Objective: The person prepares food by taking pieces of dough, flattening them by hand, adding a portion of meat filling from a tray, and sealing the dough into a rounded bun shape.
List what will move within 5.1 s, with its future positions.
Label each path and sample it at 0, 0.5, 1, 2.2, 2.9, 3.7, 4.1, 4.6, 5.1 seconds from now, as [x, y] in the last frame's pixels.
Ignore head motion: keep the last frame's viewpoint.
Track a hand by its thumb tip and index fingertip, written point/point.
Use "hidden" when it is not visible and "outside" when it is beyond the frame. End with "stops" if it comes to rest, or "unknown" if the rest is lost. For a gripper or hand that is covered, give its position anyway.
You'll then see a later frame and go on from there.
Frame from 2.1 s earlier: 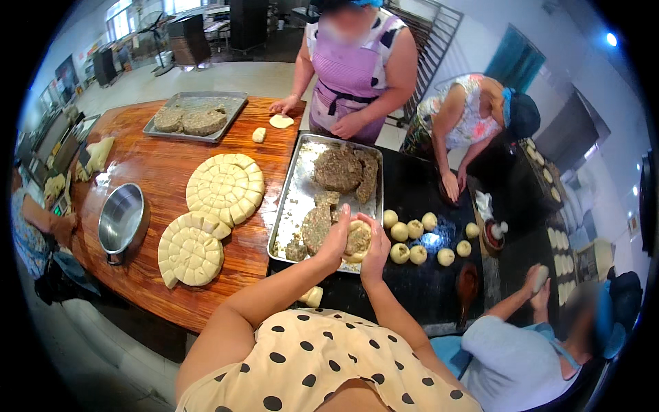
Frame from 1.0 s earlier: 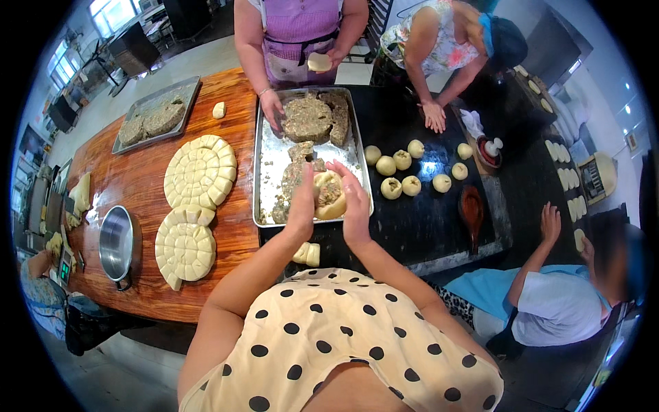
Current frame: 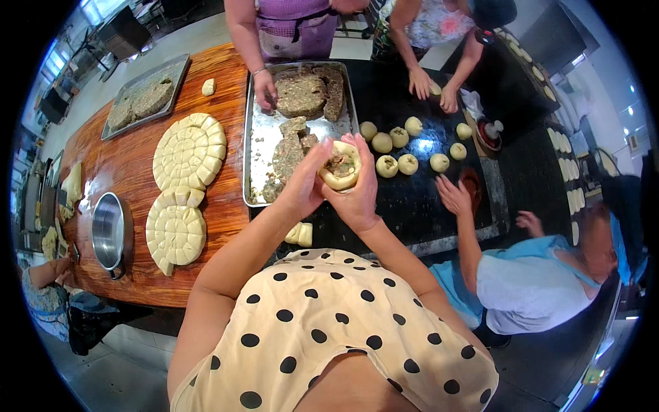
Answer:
filled dough bun: [340, 166] [342, 184] [344, 190] [363, 204] [332, 187] [332, 191] [341, 188] [333, 192] [343, 181]
left hand: [328, 141]/[341, 143] [344, 172]/[350, 164] [347, 185]/[348, 174] [366, 194]/[369, 191] [306, 146]/[346, 165] [335, 176]/[340, 172] [342, 178]/[344, 163] [325, 163]/[335, 151] [276, 143]/[334, 138]
right hand: [315, 185]/[358, 133] [322, 199]/[357, 148] [329, 208]/[351, 157] [348, 207]/[367, 165] [362, 145]/[371, 133] [320, 211]/[326, 148] [322, 204]/[339, 151] [330, 167]/[333, 142] [325, 179]/[339, 168]

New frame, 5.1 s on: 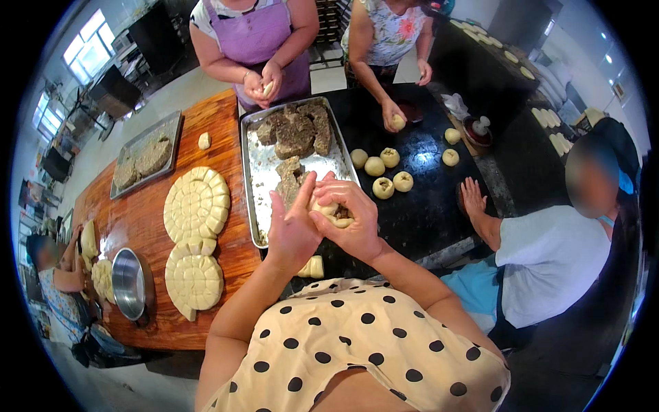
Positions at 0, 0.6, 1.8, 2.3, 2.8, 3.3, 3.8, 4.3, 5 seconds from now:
filled dough bun: [332, 211] [350, 209] [329, 225] [330, 219] [340, 240] [339, 227] [355, 234] [367, 229] [384, 221]
left hand: [265, 188]/[319, 173] [324, 185]/[343, 188] [318, 182]/[351, 198] [318, 182]/[348, 183] [333, 207]/[351, 212] [330, 200]/[344, 202] [354, 201]/[368, 207] [364, 197]/[379, 211] [383, 194]/[394, 201]
right hand: [315, 213]/[324, 201] [322, 208]/[326, 205] [319, 228]/[320, 204] [334, 204]/[326, 199] [328, 238]/[324, 210] [339, 222]/[344, 192] [362, 219]/[356, 204] [358, 231]/[362, 201] [375, 216]/[376, 195]

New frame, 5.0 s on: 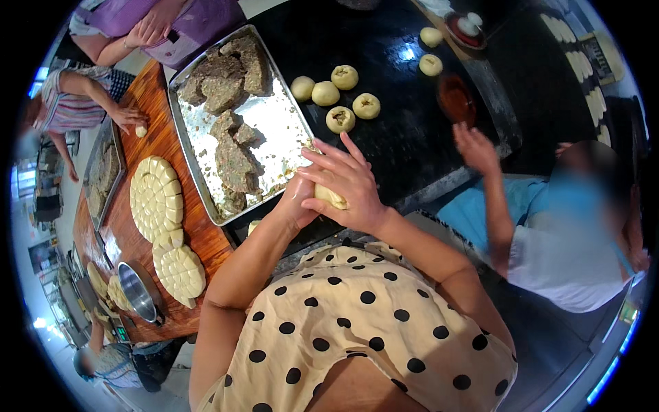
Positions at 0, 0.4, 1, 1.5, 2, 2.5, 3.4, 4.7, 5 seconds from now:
filled dough bun: [329, 193] [308, 188] [283, 185] [259, 198] [264, 203] [283, 203] [396, 86] stops
pale dough piece: [275, 236] [275, 236] [275, 236] [275, 236] [275, 236] [275, 236] [275, 236] [294, 229] [344, 210]
left hand: [324, 153]/[344, 156] [291, 159]/[309, 153] [251, 175]/[271, 167] [222, 197]/[238, 184] [229, 179]/[255, 171] [268, 177]/[286, 168] [274, 242]/[267, 219] stops
right hand: [309, 200]/[304, 169] [300, 177]/[291, 164] [276, 198]/[273, 191] [240, 210]/[242, 204] [238, 241]/[211, 199] [264, 193]/[261, 187] [339, 174]/[334, 167] [306, 235]/[311, 213] [343, 192]/[362, 189]

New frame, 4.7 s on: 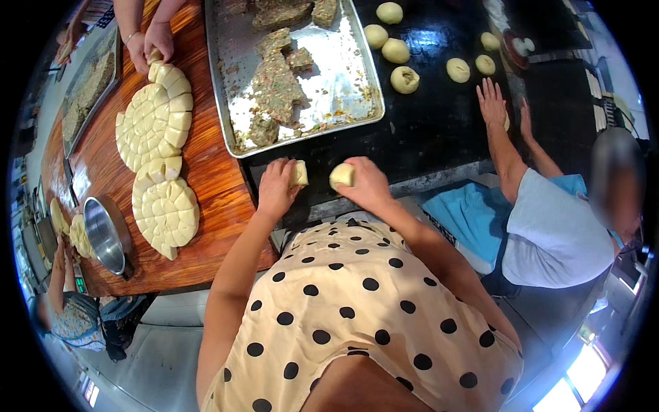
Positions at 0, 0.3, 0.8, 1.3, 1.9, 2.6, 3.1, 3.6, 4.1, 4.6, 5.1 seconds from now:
pale dough piece: [342, 175] [393, 167] [387, 160] [389, 157] [404, 157] [397, 158] [396, 158] [377, 170] [288, 134] [274, 96] [269, 94]
small chunk of meat filling: [300, 60] [300, 60] [300, 60] [300, 60] [300, 60] [300, 60] [300, 60] [300, 60] [300, 60] [317, 75] [318, 64]
left hand: [298, 188]/[294, 162] [301, 188]/[303, 162] [321, 187]/[322, 168] [314, 189]/[315, 173] [322, 199]/[323, 182] [322, 201]/[326, 186] [325, 200]/[329, 186] [344, 152]/[346, 145] [291, 140]/[296, 140] [279, 111]/[285, 113] [274, 100]/[280, 100]
right hand: [340, 185]/[349, 163] [384, 150]/[400, 153] [385, 143]/[397, 126] [391, 125]/[408, 111] [367, 134]/[389, 117] [388, 142]/[405, 125] [396, 154]/[407, 141] [375, 178]/[379, 169] [312, 73]/[308, 49] [331, 99]/[325, 73] [317, 87]/[325, 52]

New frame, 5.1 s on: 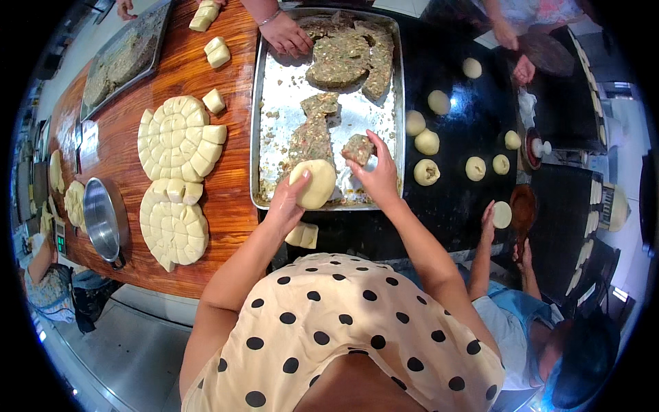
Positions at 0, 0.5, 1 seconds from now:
pale dough piece: [312, 182] [346, 202] [369, 214]
small chunk of meat filling: [357, 149] [349, 205] [374, 228]
left hand: [308, 170]/[311, 166] [341, 184]/[347, 176] [366, 208]/[374, 191]
right hand: [349, 165]/[366, 134] [356, 216]/[381, 174] [401, 201]/[381, 182]

